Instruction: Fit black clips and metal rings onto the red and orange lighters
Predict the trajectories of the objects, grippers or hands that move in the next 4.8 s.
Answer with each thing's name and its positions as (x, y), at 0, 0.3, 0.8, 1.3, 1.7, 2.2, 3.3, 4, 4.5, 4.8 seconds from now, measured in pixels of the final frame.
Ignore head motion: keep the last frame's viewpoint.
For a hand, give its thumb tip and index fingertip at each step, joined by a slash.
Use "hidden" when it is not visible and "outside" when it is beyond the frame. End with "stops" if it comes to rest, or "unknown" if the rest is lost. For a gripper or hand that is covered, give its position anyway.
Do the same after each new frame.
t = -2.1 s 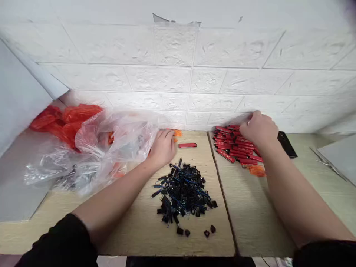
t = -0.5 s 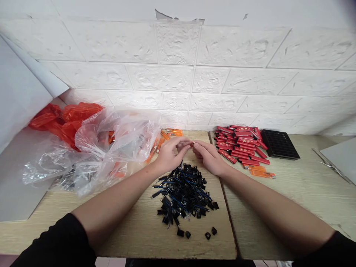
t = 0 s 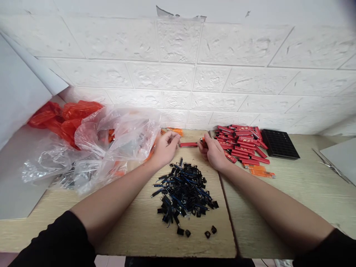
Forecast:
left hand: (180, 136)/(180, 140) (182, 138)/(180, 144) (181, 139)/(180, 142) (179, 140)/(180, 138) (180, 140)/(180, 139) (181, 141)/(180, 140) (184, 149)/(202, 139) (179, 148)/(188, 140) (179, 152)/(185, 151) (181, 150)/(192, 142)
right hand: (204, 132)/(204, 151) (201, 136)/(207, 151) (201, 132)/(206, 150) (201, 134)/(206, 149) (202, 134)/(206, 149) (201, 134)/(207, 149) (201, 139)/(208, 150) (202, 137)/(207, 149) unknown

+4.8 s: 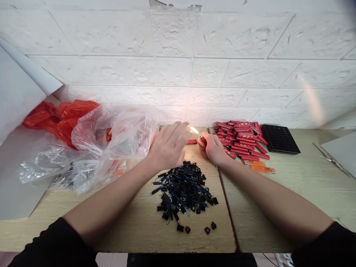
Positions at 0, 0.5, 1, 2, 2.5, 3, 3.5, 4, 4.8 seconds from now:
translucent orange lighter: (202, 139) (203, 138) (199, 139) (196, 141) (195, 142) (195, 140) (196, 140) (199, 138) (199, 139)
translucent orange lighter: hidden hidden hidden (180, 136) (180, 137) (180, 147) (181, 149) stops
left hand: (179, 148)/(190, 139) (175, 144)/(172, 147) (174, 143)/(175, 143) (174, 137)/(177, 140) (176, 131)/(177, 134) (180, 134)/(180, 140) (183, 137)/(181, 144) (183, 138)/(181, 145) (187, 142)/(184, 141)
right hand: (200, 133)/(205, 146) (204, 127)/(205, 145) (198, 133)/(197, 149) (196, 136)/(195, 150) (195, 138)/(196, 150) (195, 136)/(197, 150) (195, 134)/(197, 148) stops

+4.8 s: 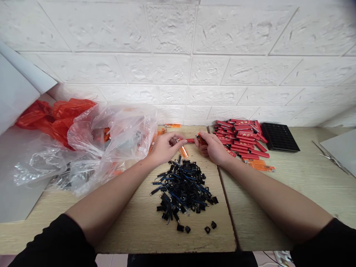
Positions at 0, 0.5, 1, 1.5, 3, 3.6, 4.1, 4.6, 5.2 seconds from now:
translucent orange lighter: (199, 138) (199, 138) (198, 139) (198, 139) (199, 147) stops
translucent orange lighter: (182, 149) (181, 145) (178, 138) (178, 138) hidden hidden (173, 140) stops
left hand: (186, 141)/(184, 141) (187, 143)/(182, 136) (184, 137)/(180, 145) (179, 130)/(183, 141) unknown
right hand: (198, 130)/(198, 145) (198, 131)/(198, 147) (197, 131)/(198, 147) (197, 132)/(198, 147) (189, 148)/(203, 156) stops

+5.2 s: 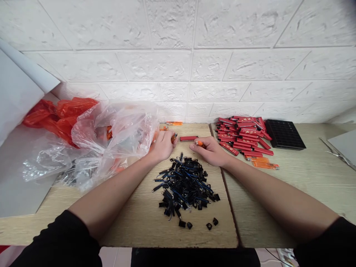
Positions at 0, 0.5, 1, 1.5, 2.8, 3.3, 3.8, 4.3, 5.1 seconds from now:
left hand: (174, 133)/(172, 144) (173, 127)/(174, 142) (176, 128)/(179, 142) (180, 128)/(177, 142) (175, 127)/(172, 141) (173, 128)/(172, 139) stops

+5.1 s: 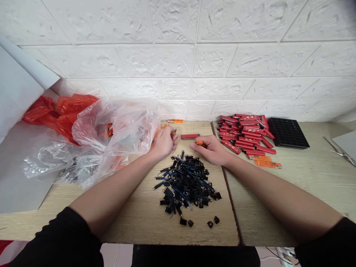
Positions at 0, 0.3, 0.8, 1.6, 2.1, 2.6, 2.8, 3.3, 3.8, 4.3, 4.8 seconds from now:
translucent orange lighter: (200, 142) (200, 142) (200, 143) (199, 142) (199, 143) (199, 142) (199, 142) (199, 142) (199, 142) (199, 142) (207, 137)
right hand: (190, 146)/(205, 152) (190, 145)/(205, 152) (190, 145)/(205, 151) (190, 146)/(205, 151) (190, 146)/(205, 151) (190, 146)/(204, 151) (190, 146)/(205, 151) (190, 146)/(205, 151) (190, 146)/(205, 151) (191, 145)/(206, 151) (205, 130)/(210, 145)

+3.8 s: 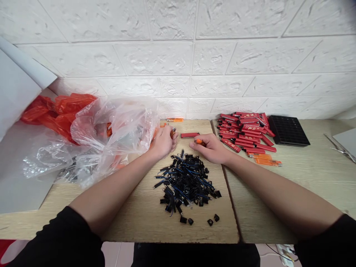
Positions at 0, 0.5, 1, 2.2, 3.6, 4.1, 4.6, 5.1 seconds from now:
translucent orange lighter: (199, 141) (199, 141) (206, 135) (202, 131) (194, 125) (187, 125) stops
left hand: (173, 127)/(172, 137) (176, 124)/(175, 137) (179, 125)/(177, 138) (178, 125)/(179, 136) (178, 131)/(179, 119) (179, 136)/(182, 122) (188, 141)/(193, 139) (187, 138)/(189, 139)
right hand: (189, 144)/(205, 149) (191, 144)/(205, 149) (204, 129)/(209, 144) (197, 137)/(199, 139) (197, 129)/(200, 122) (196, 138)/(193, 133) (194, 139)/(190, 136) (191, 138)/(191, 135)

